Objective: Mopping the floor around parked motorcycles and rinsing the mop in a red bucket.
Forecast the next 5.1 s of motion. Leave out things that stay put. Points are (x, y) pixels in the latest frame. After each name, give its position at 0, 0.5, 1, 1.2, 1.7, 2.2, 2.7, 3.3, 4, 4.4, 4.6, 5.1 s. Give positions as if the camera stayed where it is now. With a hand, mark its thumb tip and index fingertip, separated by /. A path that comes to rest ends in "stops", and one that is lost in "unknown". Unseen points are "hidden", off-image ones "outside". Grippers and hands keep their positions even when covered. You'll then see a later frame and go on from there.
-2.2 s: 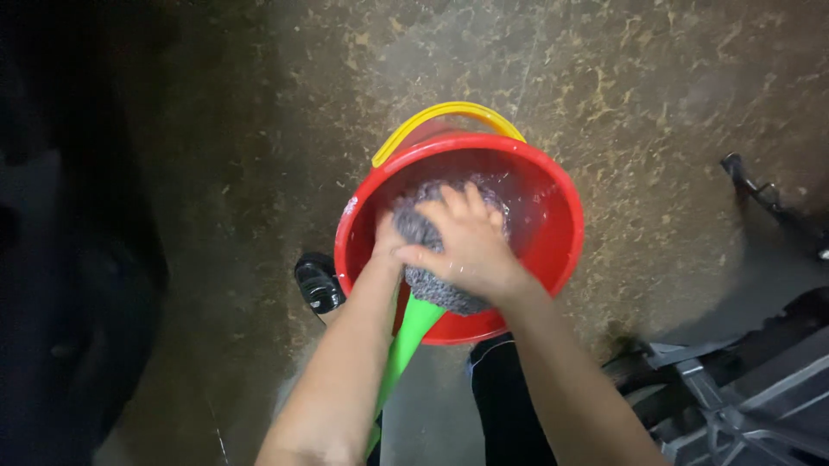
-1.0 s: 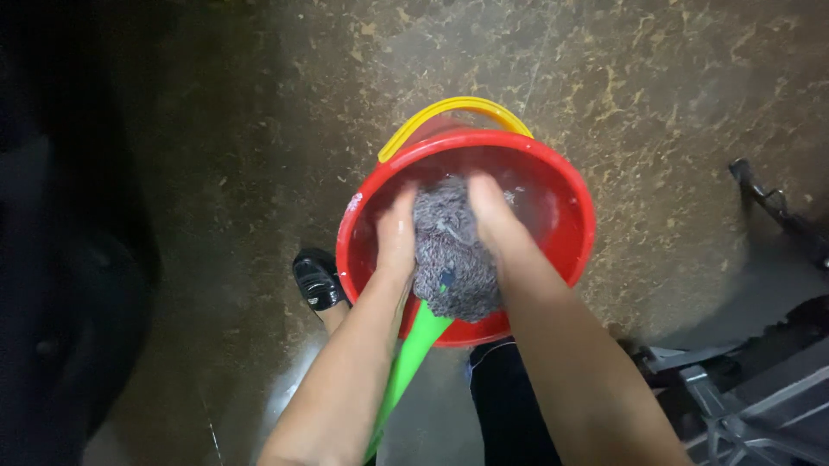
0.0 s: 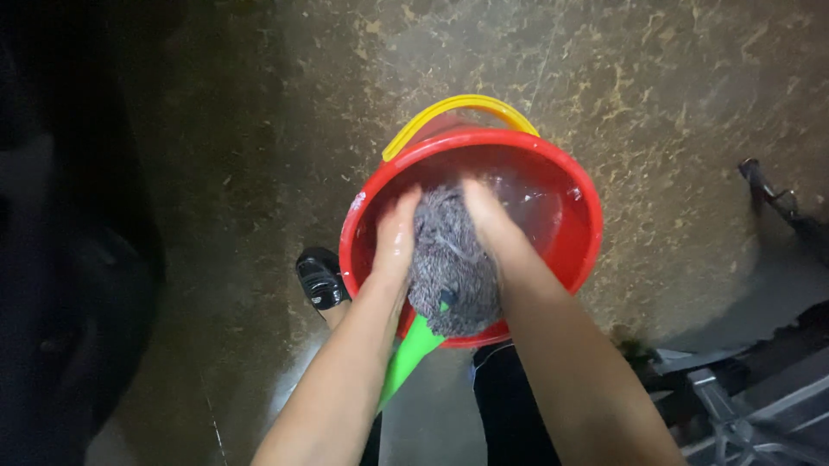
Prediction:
left hand: (415, 191)/(414, 189) (414, 204)/(426, 201) (420, 198)/(423, 208) (454, 226)/(401, 192) (420, 226)/(414, 214) (419, 218)/(423, 222) (401, 198)/(428, 195) (411, 200)/(417, 198) (425, 226)/(424, 230) (426, 221)/(436, 223) (424, 220)/(438, 223) (406, 205)/(433, 206)
right hand: (453, 179)/(445, 180) (419, 243)/(417, 203) (438, 197)/(435, 201) (450, 179)/(447, 181) (493, 255)/(532, 222) (445, 240)/(441, 220) (440, 227)/(462, 185) (447, 204)/(440, 201) (490, 243)/(533, 217) (462, 197)/(457, 203) (447, 239)/(435, 209) (424, 229)/(438, 188)

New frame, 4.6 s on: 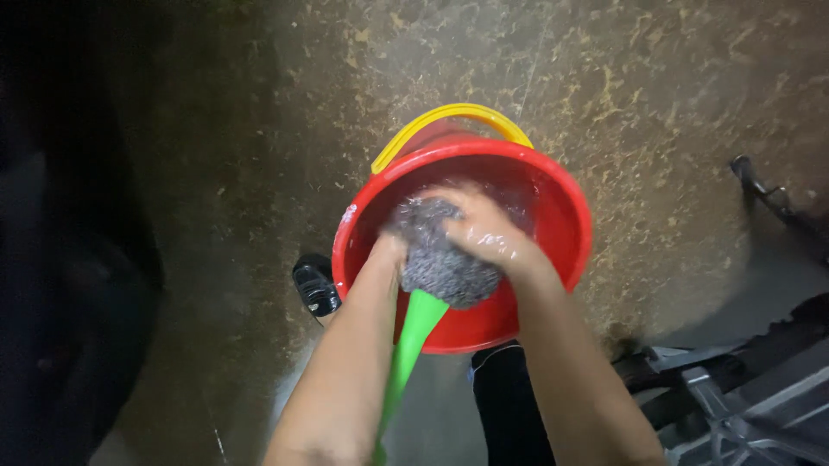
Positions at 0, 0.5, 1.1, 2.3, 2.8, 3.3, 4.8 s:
gray string mop with green handle: (440, 277) (442, 289) (449, 281) (460, 302) (430, 323) (448, 298) (457, 305)
left hand: (418, 214)/(432, 216) (398, 198)/(426, 198) (399, 213)/(422, 209) (447, 216)/(416, 194) (421, 193)/(442, 204) (400, 209)/(420, 203) (406, 190)/(437, 204)
right hand: (439, 229)/(426, 200) (417, 220)/(430, 180) (496, 189)/(465, 204) (476, 196)/(457, 205) (412, 287)/(417, 231) (462, 187)/(447, 196) (453, 212)/(444, 196)

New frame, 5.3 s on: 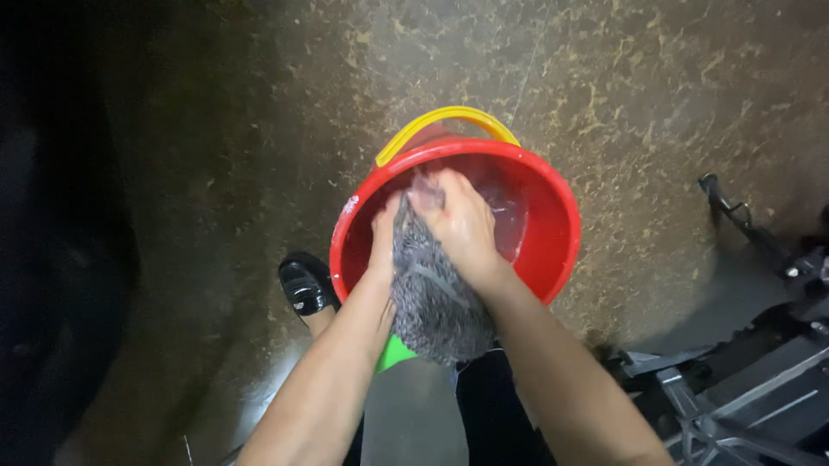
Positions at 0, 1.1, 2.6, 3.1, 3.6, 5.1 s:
gray string mop with green handle: (435, 306) (427, 304) (430, 287) (451, 261) (428, 256) (436, 286)
left hand: (402, 194)/(420, 204) (424, 209)/(420, 210) (401, 202)/(398, 199) (416, 224)/(413, 217) (398, 224)/(376, 213) (399, 228)/(408, 221)
right hand: (412, 205)/(426, 183) (401, 194)/(416, 181) (420, 192)/(424, 195) (429, 199)/(423, 192) (421, 247)/(449, 196) (423, 260)/(418, 229)

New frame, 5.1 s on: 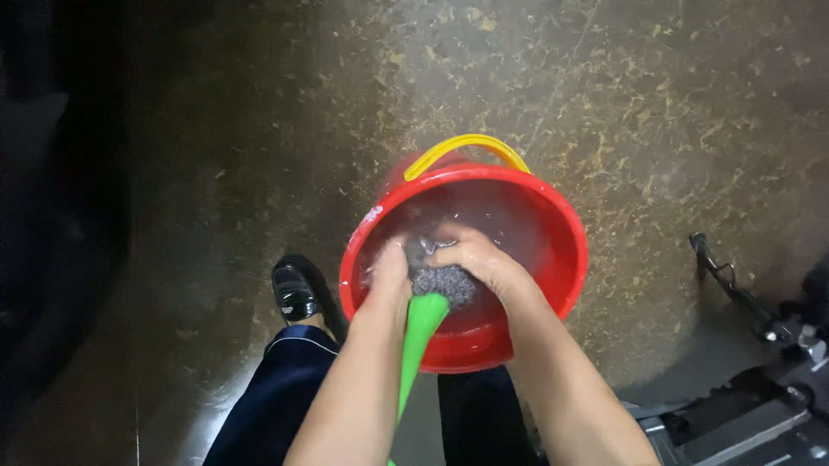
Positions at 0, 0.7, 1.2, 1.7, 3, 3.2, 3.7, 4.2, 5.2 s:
gray string mop with green handle: (434, 290) (459, 303) (469, 300) (474, 301) (445, 286) (446, 281) (456, 279) (455, 272) (454, 280)
left hand: (404, 229)/(412, 225) (397, 245)/(425, 237) (400, 238)/(424, 229) (410, 228)/(425, 220) (404, 201)/(413, 199) (396, 213)/(412, 211) (416, 201)/(393, 217) (402, 240)/(397, 234) (393, 220)/(402, 217)
right hand: (432, 260)/(426, 232) (397, 259)/(424, 240) (407, 253)/(421, 229) (419, 226)/(435, 224) (436, 199)/(437, 206) (455, 196)/(444, 185) (450, 229)/(480, 220) (472, 203)/(486, 217) (436, 196)/(443, 199)

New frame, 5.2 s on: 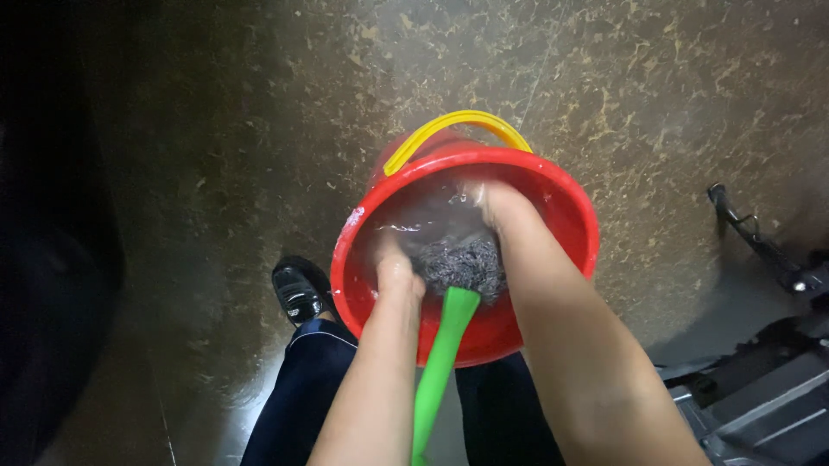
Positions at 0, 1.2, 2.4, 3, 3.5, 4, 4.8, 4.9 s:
gray string mop with green handle: (461, 280) (457, 290) (446, 280) (441, 287) (438, 287) (444, 288) (441, 274) (441, 271)
left hand: (390, 224)/(400, 219) (392, 217)/(408, 207) (407, 212)/(409, 204) (371, 223)/(419, 213) (375, 208)/(421, 212) (376, 207)/(414, 208) (372, 236)/(393, 223) (365, 238)/(388, 221)
right hand: (431, 195)/(439, 196) (408, 226)/(429, 216) (436, 184)/(432, 192) (394, 303)/(403, 248) (395, 289)/(400, 251) (400, 276)/(418, 221) (450, 261)/(480, 206) (446, 275)/(484, 217)

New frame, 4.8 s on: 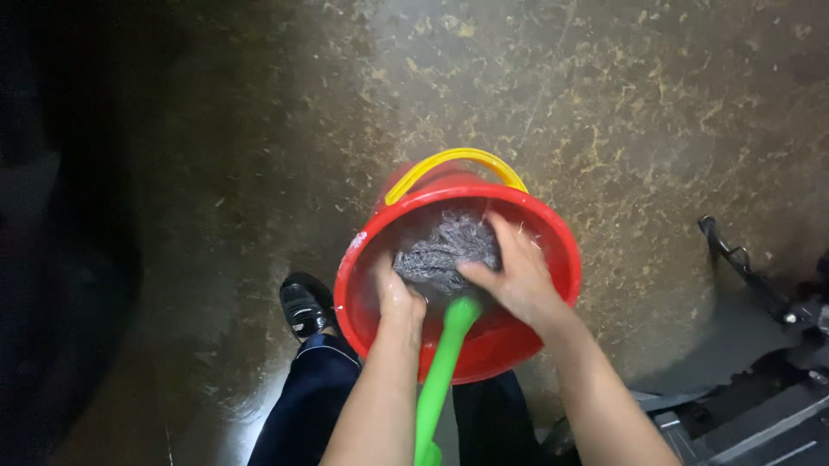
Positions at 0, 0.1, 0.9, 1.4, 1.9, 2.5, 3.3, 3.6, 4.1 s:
gray string mop with green handle: (453, 282) (453, 279) (457, 280) (470, 285) (440, 293) (445, 295) (459, 295) (457, 284) (456, 291)
left hand: (385, 245)/(406, 232) (379, 247)/(401, 231) (411, 246)/(409, 240) (408, 238)/(432, 238) (398, 231)/(419, 231) (392, 222)/(425, 219) (401, 222)/(418, 222) (407, 228)/(415, 220) (395, 237)/(425, 225)
right hand: (462, 269)/(492, 215) (458, 283)/(496, 226) (475, 232)/(505, 210) (447, 240)/(445, 229) (395, 283)/(407, 250) (389, 276)/(403, 248) (410, 228)/(420, 217) (451, 216)/(453, 218) (419, 286)/(425, 254)

